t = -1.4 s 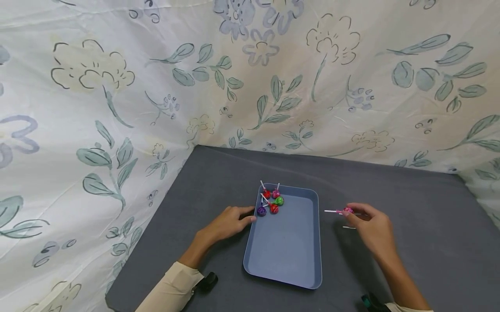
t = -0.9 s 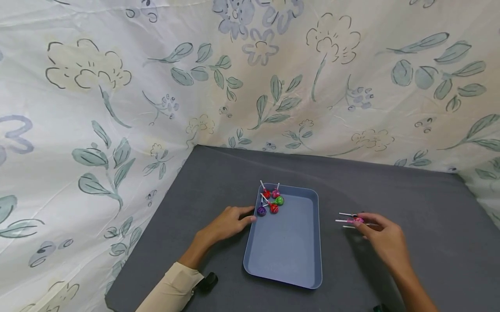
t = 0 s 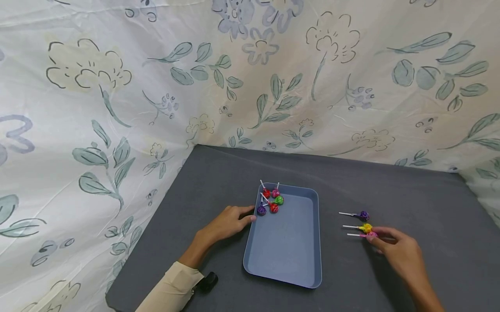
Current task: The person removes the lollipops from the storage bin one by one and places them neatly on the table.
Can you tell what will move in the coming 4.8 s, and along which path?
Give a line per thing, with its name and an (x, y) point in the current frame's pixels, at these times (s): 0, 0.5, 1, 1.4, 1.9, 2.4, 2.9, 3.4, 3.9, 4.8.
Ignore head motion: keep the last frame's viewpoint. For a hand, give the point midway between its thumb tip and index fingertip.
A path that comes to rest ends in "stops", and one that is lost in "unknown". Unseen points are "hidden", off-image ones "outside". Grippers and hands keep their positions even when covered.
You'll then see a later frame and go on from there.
right hand: (372, 233) (372, 238) (371, 237) (373, 233) (366, 228) (352, 218) (337, 210) (323, 202) (312, 197) (297, 194)

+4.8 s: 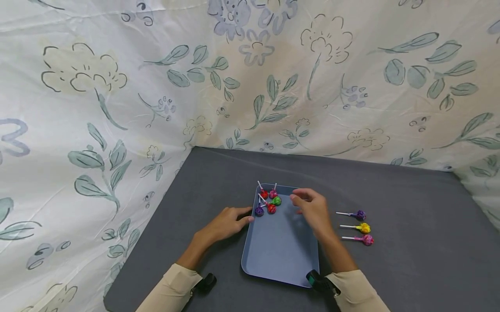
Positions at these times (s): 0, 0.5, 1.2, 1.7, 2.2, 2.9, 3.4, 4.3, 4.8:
green lollipop: (277, 201) (277, 201) (277, 201) (276, 201) (275, 202) (280, 201) (286, 199) (299, 202) (310, 208)
right hand: (294, 194) (289, 195) (281, 197) (279, 199) (279, 203) (284, 200) (289, 199) (302, 201) (312, 208)

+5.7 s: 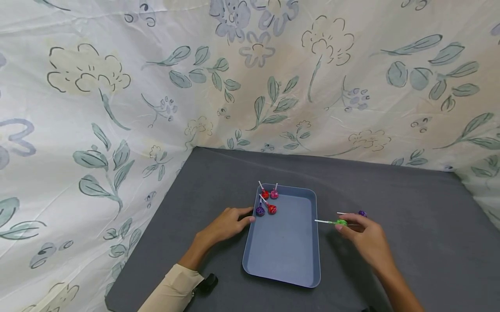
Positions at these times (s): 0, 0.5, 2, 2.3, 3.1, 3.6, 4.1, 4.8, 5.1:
green lollipop: (337, 223) (349, 232) (354, 260) (353, 260) (351, 256) stops
right hand: (339, 222) (351, 231) (369, 253) (369, 253) (361, 237) (347, 229) (329, 220) (311, 205) (305, 200)

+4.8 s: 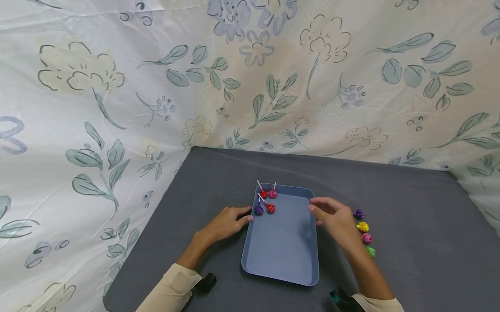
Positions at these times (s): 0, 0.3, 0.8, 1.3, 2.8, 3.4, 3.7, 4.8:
red lollipop: (270, 208) (270, 208) (270, 208) (270, 208) (275, 204) (276, 202) (281, 200) (305, 199)
right hand: (311, 203) (305, 198) (295, 195) (289, 196) (277, 202) (278, 202) (280, 201) (306, 197)

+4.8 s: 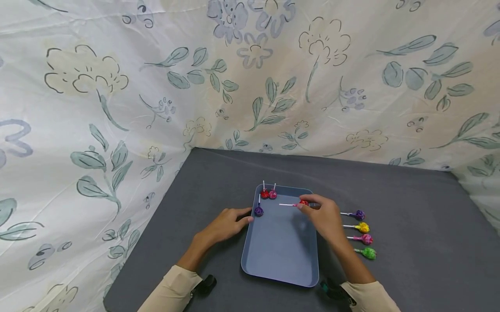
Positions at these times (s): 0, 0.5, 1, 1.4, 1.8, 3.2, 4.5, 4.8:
red lollipop: (301, 205) (316, 206) (330, 208) (345, 212) (358, 214) (394, 220) stops
right hand: (302, 202) (317, 203) (332, 206) (348, 208) (360, 212) (402, 218) (402, 217) (406, 216)

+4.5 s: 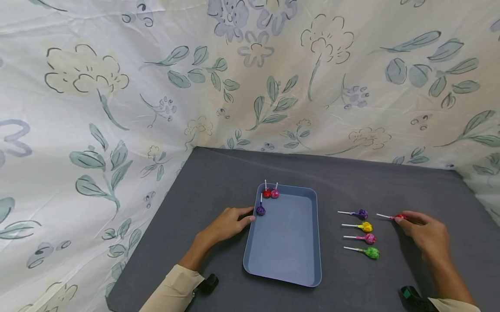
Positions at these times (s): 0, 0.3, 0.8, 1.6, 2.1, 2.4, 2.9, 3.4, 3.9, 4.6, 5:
right hand: (406, 216) (409, 215) (403, 210) (373, 205) (357, 203) (350, 199) (334, 192) (319, 188) (307, 188) (291, 189) (284, 190)

